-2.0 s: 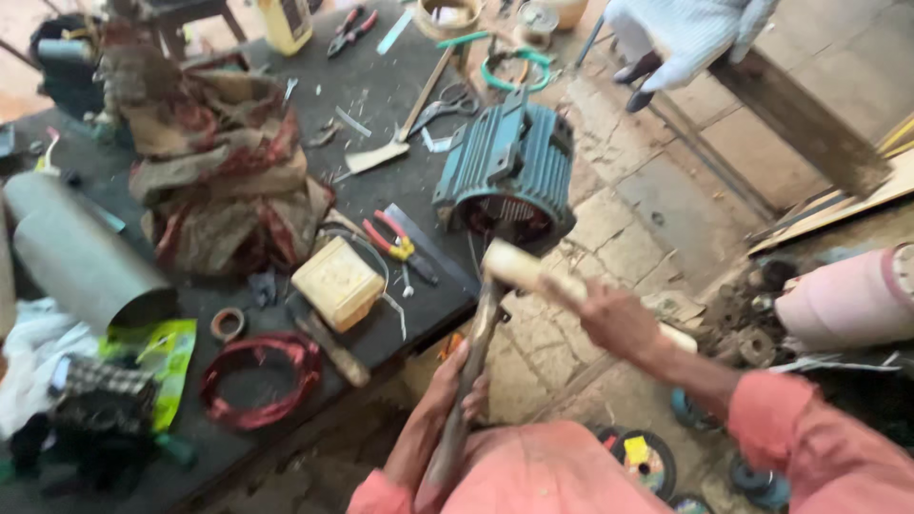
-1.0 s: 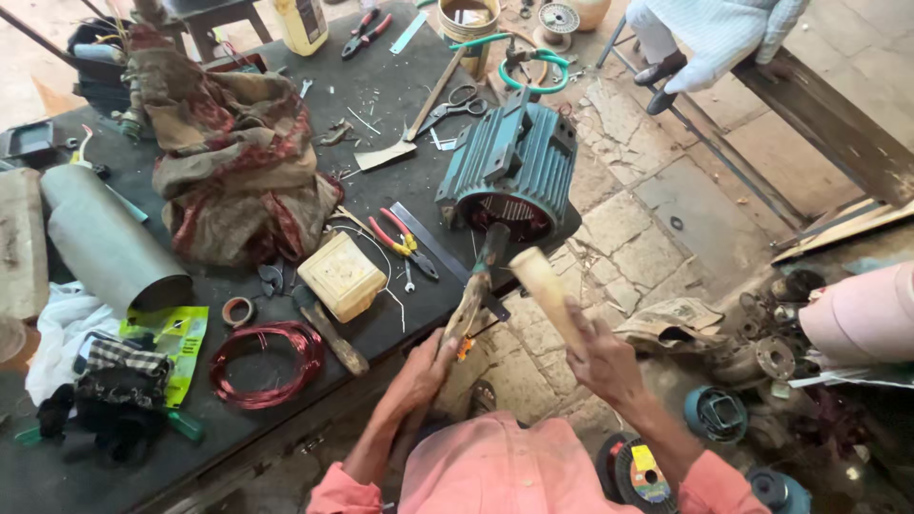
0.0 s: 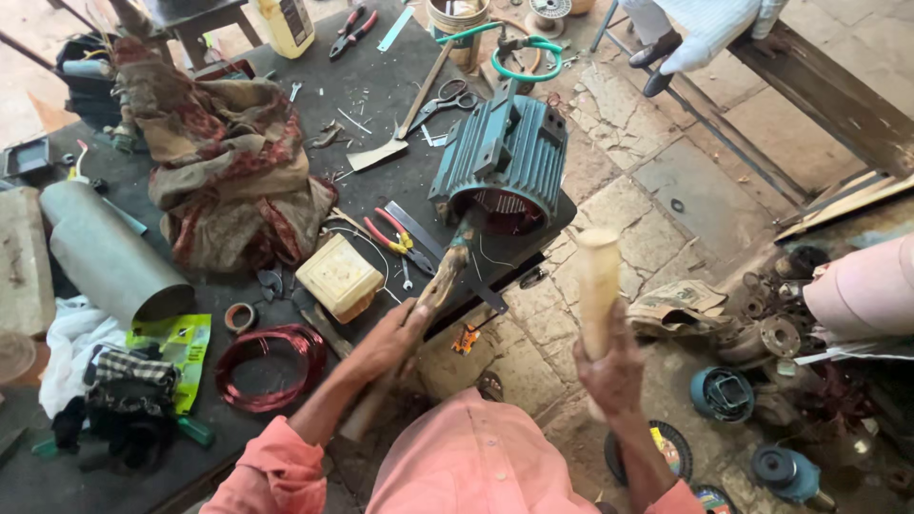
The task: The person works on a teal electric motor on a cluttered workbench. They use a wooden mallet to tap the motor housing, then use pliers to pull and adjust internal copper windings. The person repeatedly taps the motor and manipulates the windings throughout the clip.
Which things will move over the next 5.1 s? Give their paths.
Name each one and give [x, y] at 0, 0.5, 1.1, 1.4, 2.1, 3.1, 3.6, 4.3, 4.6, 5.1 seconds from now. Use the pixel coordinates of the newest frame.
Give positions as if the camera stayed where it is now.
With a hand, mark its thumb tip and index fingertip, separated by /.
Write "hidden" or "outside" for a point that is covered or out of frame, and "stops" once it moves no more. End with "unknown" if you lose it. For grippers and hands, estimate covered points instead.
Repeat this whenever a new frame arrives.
cream cylindrical mallet: [598, 307] [518, 278] [525, 280] [473, 298] [384, 209] stops
hammer with dark wooden handle: [423, 314] [410, 311] [437, 341] [409, 345] [352, 210] stops
cream plastic box: [338, 277] [338, 277] [338, 277] [338, 277] [321, 250] [301, 289] stops
thin white string: hidden hidden hidden hidden [483, 243] [479, 261] [477, 270] [474, 282] [472, 287] [470, 296]
left hand: [426, 313]/[431, 316] [413, 317]/[425, 314] [439, 331]/[457, 342] [417, 353]/[422, 340] [443, 254]/[453, 226] [475, 228]/[478, 218] [479, 233]/[485, 222] [472, 243]/[478, 237] [464, 245]/[473, 240] [464, 251]/[473, 244]
right hand: [579, 340]/[624, 300] [535, 313]/[524, 270] [550, 294]/[509, 262] [492, 349]/[493, 289] [498, 235]/[499, 226] [491, 238]/[487, 223] [491, 247]/[488, 232] [481, 259]/[487, 252] [477, 259]/[481, 259] [509, 242]/[503, 255]

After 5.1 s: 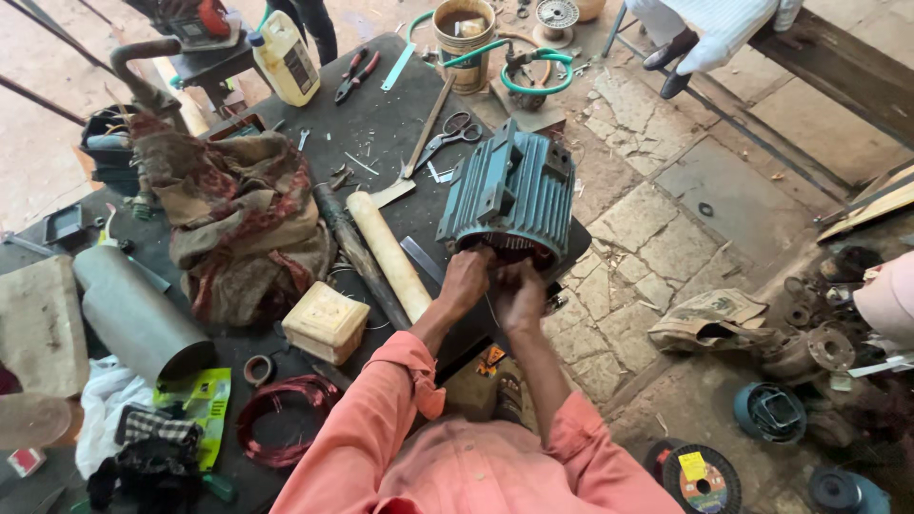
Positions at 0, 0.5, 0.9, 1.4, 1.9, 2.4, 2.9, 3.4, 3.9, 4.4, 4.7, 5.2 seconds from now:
thin white string: [490, 310] [492, 309] hidden hidden hidden hidden hidden [510, 263] [503, 279] [500, 288] [507, 279] [504, 257]
left hand: [483, 265]/[492, 258] [484, 264]/[489, 260] [481, 268]/[496, 245] [485, 251]/[494, 237] [478, 246]/[470, 238] [480, 243]/[461, 241] [479, 242]/[457, 245] [478, 252]/[480, 236] [496, 255]/[498, 244] [491, 255]/[497, 243] [498, 269]/[506, 246] [494, 259]/[494, 245]
right hand: [527, 255]/[522, 269] [520, 249]/[507, 268] [511, 274]/[512, 251] [504, 262]/[499, 249] [498, 263]/[492, 242] [486, 250]/[498, 227] [497, 248]/[498, 223] [530, 280]/[536, 274] [505, 268]/[509, 269] [531, 252]/[524, 272] [529, 274]/[519, 287] [507, 259]/[505, 273]

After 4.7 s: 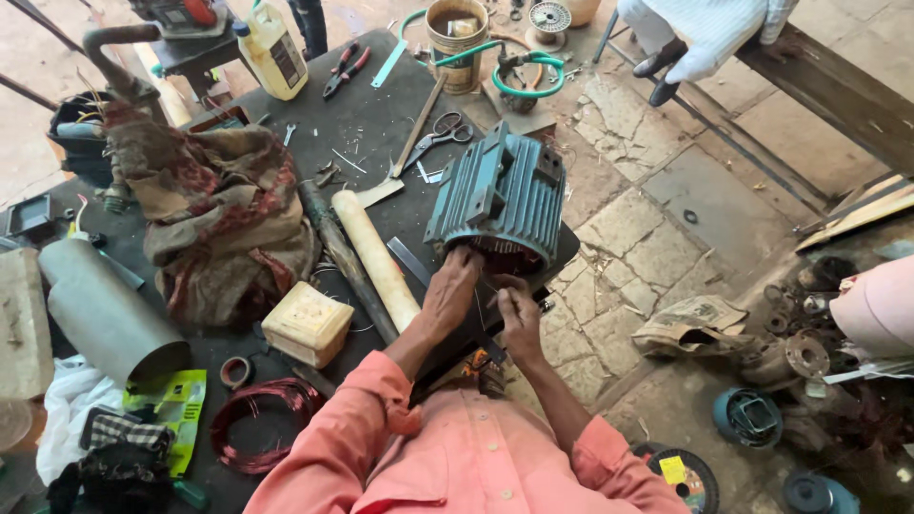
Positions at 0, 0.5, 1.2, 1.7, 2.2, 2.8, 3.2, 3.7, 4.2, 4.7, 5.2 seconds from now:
large metal scissors: [438, 136] [438, 136] [438, 136] [438, 136] [438, 136] [438, 136] [420, 111] [452, 76] [557, 259] [531, 289] [537, 287]
thin white string: [483, 296] [480, 273] [489, 277] [482, 278] [479, 280] [481, 291] [496, 277] [492, 290] [487, 303] [483, 316] [493, 304]
left hand: [473, 285]/[481, 262] [469, 274]/[470, 260] [471, 268]/[468, 267] [469, 266]/[468, 265] [460, 266]/[458, 266] [473, 266]/[468, 267] [476, 249]/[470, 258] [471, 254]/[469, 261] [468, 250]/[470, 260] [473, 259]/[473, 261] [478, 269]/[470, 265]
right hand: [503, 291]/[495, 304] [483, 274]/[481, 288] [508, 286]/[513, 291] [504, 278]/[498, 303] [486, 303]/[496, 299] [523, 96]/[517, 93] [442, 127]/[426, 117] [485, 91]/[463, 87] [595, 306]/[554, 271] [549, 324]/[540, 311] [543, 317]/[545, 305]

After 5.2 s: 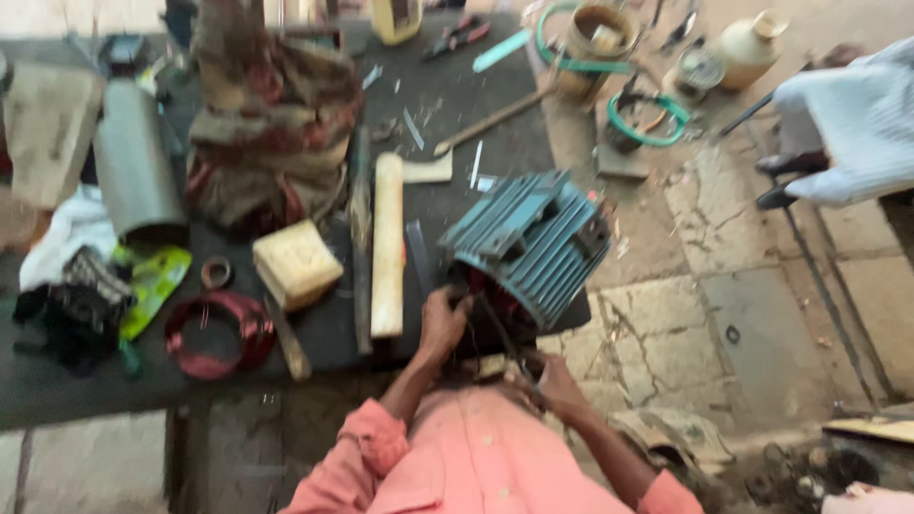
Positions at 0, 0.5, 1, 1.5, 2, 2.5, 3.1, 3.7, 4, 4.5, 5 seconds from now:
large metal scissors: [513, 348] [513, 345] [505, 337] [505, 345] [442, 286] [417, 224] stops
thin white string: [466, 337] [481, 330] [471, 353] [458, 381] [443, 413] [443, 386] [596, 342] [747, 298] [704, 248] [607, 164] [553, 191]
left hand: [468, 298]/[464, 289] [472, 294]/[473, 294] [471, 293]/[471, 294] [468, 297]/[469, 300] [437, 363]/[437, 363] [428, 347]/[438, 346] [568, 418]/[555, 372] [634, 374]/[621, 388] [677, 330]/[662, 337] [715, 220]/[698, 225] [667, 178]/[656, 184]
right hand: [505, 376]/[515, 362] [503, 369]/[511, 354] [494, 375]/[507, 335] [496, 378]/[506, 349] [444, 320]/[447, 287] [468, 402]/[459, 424] outside/[887, 414] [877, 230]/[849, 239] [753, 177]/[736, 185] [627, 170]/[617, 178] [562, 199]/[556, 200]

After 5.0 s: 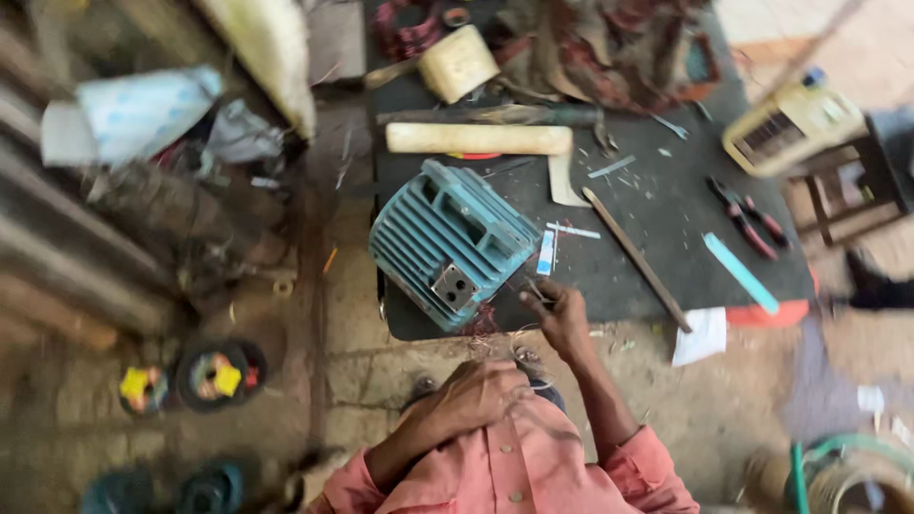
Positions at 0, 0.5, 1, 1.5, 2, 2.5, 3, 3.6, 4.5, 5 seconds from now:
thin white string: [534, 287] [520, 286] [523, 287] [516, 283] [525, 277] [536, 272] [547, 265] [551, 281] [556, 304] [641, 288]
left hand: [527, 392]/[526, 388] [534, 334]/[523, 304] [531, 329]/[516, 300] [500, 280]/[486, 262] [513, 279]/[510, 282] [559, 289]/[554, 294] [585, 300]/[565, 278] [498, 292]/[486, 272] [491, 293]/[502, 292] [517, 295]/[511, 292]
right hand: [523, 294]/[525, 293] [506, 298]/[498, 294] [518, 292]/[516, 289] [508, 288]/[504, 284] [515, 288]/[508, 285] [524, 269]/[526, 286] [518, 275]/[521, 286] [534, 268]/[526, 261] [544, 284]/[529, 277] [645, 228]/[639, 219]

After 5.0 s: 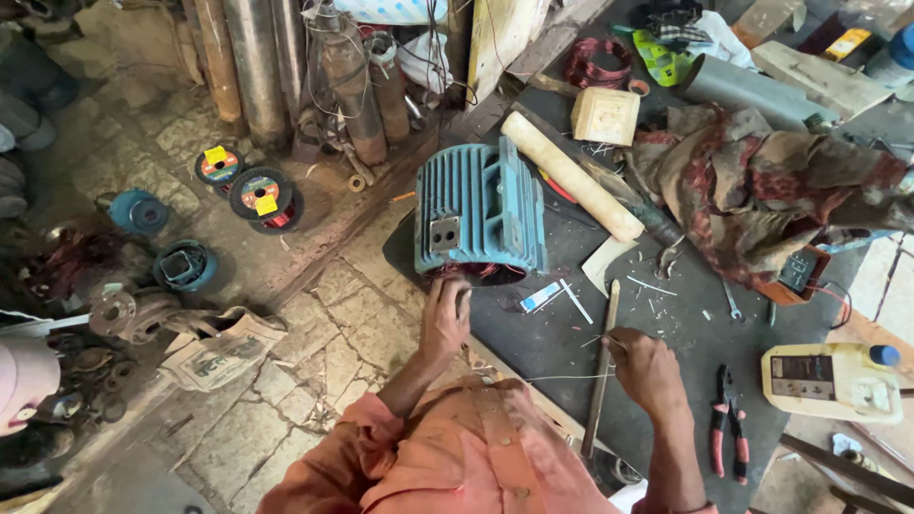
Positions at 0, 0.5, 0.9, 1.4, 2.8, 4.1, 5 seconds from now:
left hand: [467, 292]/[465, 284] [461, 283]/[470, 261] [455, 284]/[465, 263] [453, 297]/[461, 273] [447, 299]/[464, 270] [464, 281]/[473, 263] [472, 309]/[473, 298]
right hand: [603, 337]/[608, 329] [486, 288]/[480, 270] [488, 289]/[480, 275] [486, 287]/[481, 267] [492, 304]/[491, 266] [485, 305]/[481, 285] [492, 327]/[501, 309]

